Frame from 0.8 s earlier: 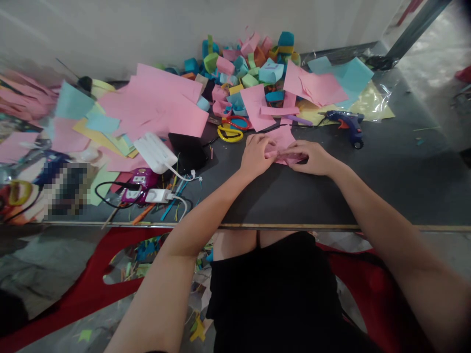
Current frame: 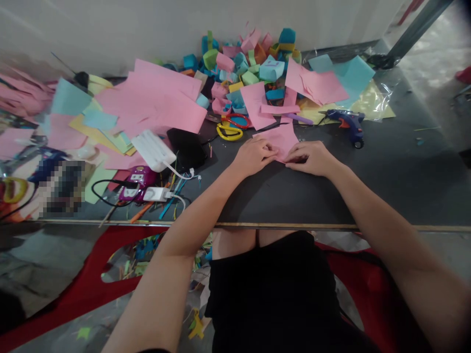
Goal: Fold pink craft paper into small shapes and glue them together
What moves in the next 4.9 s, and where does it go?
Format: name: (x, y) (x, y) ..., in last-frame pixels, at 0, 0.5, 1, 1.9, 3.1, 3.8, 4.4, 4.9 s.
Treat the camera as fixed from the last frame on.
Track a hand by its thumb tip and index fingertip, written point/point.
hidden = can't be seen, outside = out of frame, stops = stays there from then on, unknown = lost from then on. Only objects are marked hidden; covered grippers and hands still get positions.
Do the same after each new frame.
folded pink paper sheet: (280, 140) (281, 140) (281, 140) (279, 141) (277, 142) (276, 142) (276, 142) (284, 151)
left hand: (277, 156)/(277, 155) (280, 155)/(275, 156) (277, 157)/(276, 155) (282, 158)/(275, 156) (278, 174)/(271, 156) (278, 177)/(283, 162) (279, 179)/(284, 164) (270, 156)/(266, 151)
right hand: (285, 165)/(284, 165) (285, 165)/(284, 164) (286, 164)/(283, 166) (296, 158)/(285, 155) (287, 158)/(275, 155) (291, 163)/(278, 159) (294, 156)/(279, 150) (294, 172)/(284, 149)

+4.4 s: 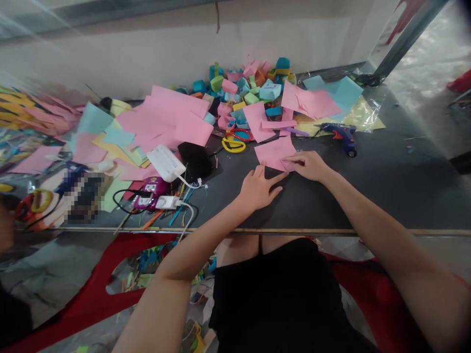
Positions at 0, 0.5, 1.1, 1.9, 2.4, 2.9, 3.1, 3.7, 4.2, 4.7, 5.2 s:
folded pink paper sheet: (276, 153) (284, 160) stops
left hand: (280, 187)/(284, 173) (270, 166)/(267, 161) (274, 173)/(275, 163) (277, 176)/(278, 176) (281, 176)/(280, 176) (279, 172)/(283, 172) (279, 172)/(285, 171) (279, 173)/(284, 170) (273, 170)/(284, 170) (278, 177)/(284, 178) (268, 175)/(281, 177)
right hand: (293, 165)/(279, 160) (293, 180)/(283, 159) (286, 169)/(281, 160) (290, 165)/(289, 166) (288, 165)/(287, 162) (289, 165)/(287, 162) (288, 165)/(286, 162) (287, 165)/(285, 163) (288, 164)/(282, 166) (288, 165)/(284, 169) (288, 165)/(283, 163)

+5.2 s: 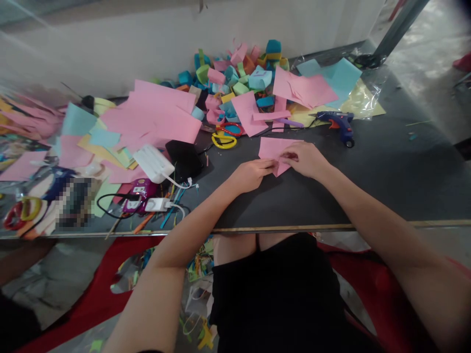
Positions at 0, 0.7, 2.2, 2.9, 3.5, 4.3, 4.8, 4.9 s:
left hand: (262, 170)/(276, 172) (265, 174)/(279, 165) (270, 179)/(278, 171) (269, 180)/(276, 169) (266, 180)/(276, 169) (266, 176)/(271, 164) (273, 181)/(276, 165) (274, 182)/(276, 165)
right hand: (283, 159)/(277, 157) (285, 157)/(281, 155) (288, 161)/(279, 162) (277, 172)/(275, 159) (278, 170)/(276, 160) (277, 170)/(286, 170) (282, 166)/(278, 156) (283, 166)/(278, 157)

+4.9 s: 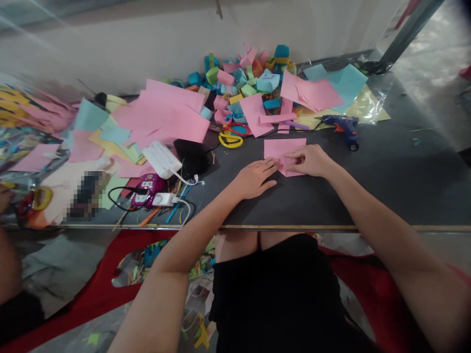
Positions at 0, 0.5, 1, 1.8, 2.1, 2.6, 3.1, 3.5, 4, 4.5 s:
left hand: (278, 182)/(280, 166) (276, 183)/(280, 166) (277, 182)/(280, 166) (280, 188)/(282, 166) (279, 189)/(282, 168) (280, 188)/(280, 165) (277, 176)/(275, 167) (264, 163)/(263, 156) (274, 167)/(273, 163) (279, 166)/(279, 164)
right hand: (287, 168)/(282, 158) (286, 168)/(282, 159) (284, 166)/(283, 160) (284, 173)/(284, 164) (283, 167)/(283, 159) (283, 171)/(283, 162) (283, 172)/(283, 162) (282, 172)/(286, 168) (281, 173)/(281, 160) (299, 167)/(294, 168)

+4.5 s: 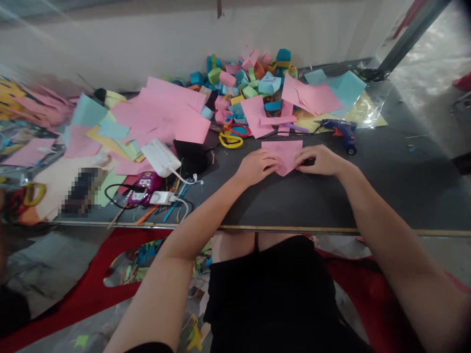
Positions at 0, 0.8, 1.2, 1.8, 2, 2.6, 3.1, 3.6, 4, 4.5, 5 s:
left hand: (278, 167)/(278, 166) (281, 173)/(280, 168) (277, 172)/(280, 167) (274, 177)/(288, 179) (271, 175)/(285, 178) (271, 174)/(285, 177) (271, 175)/(285, 177) (274, 180)/(285, 178) stops
right hand: (298, 170)/(293, 170) (289, 159)/(286, 153) (289, 160)/(285, 152) (288, 159)/(284, 155) (288, 159)/(284, 156) (288, 159)/(284, 156) (287, 159)/(283, 155) (289, 159)/(284, 156) (288, 159)/(285, 156) (284, 169)/(287, 133) (297, 160)/(317, 119)

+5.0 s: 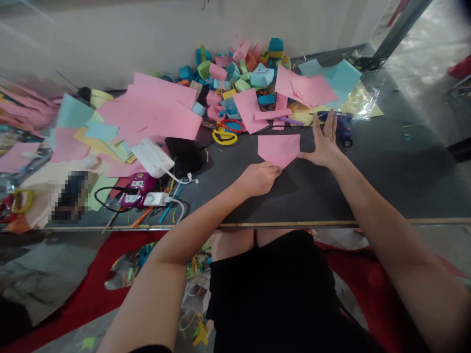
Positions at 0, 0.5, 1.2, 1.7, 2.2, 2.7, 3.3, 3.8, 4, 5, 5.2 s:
left hand: (272, 175)/(281, 173) (269, 173)/(284, 171) (267, 168)/(279, 158) (269, 168)/(279, 163) (274, 170)/(282, 167) (273, 170)/(282, 170) (273, 171)/(282, 170) (267, 164)/(275, 154) (268, 164)/(274, 153) (272, 167)/(281, 157) (273, 170)/(280, 164)
right hand: (294, 154)/(313, 110) (287, 154)/(274, 146) (284, 159)/(275, 155) (280, 164)/(275, 139) (281, 163)/(279, 134) (286, 150)/(291, 122) (292, 138)/(295, 117) (281, 152)/(272, 152) (282, 153)/(274, 153) (282, 156)/(276, 151) (280, 157)/(275, 150)

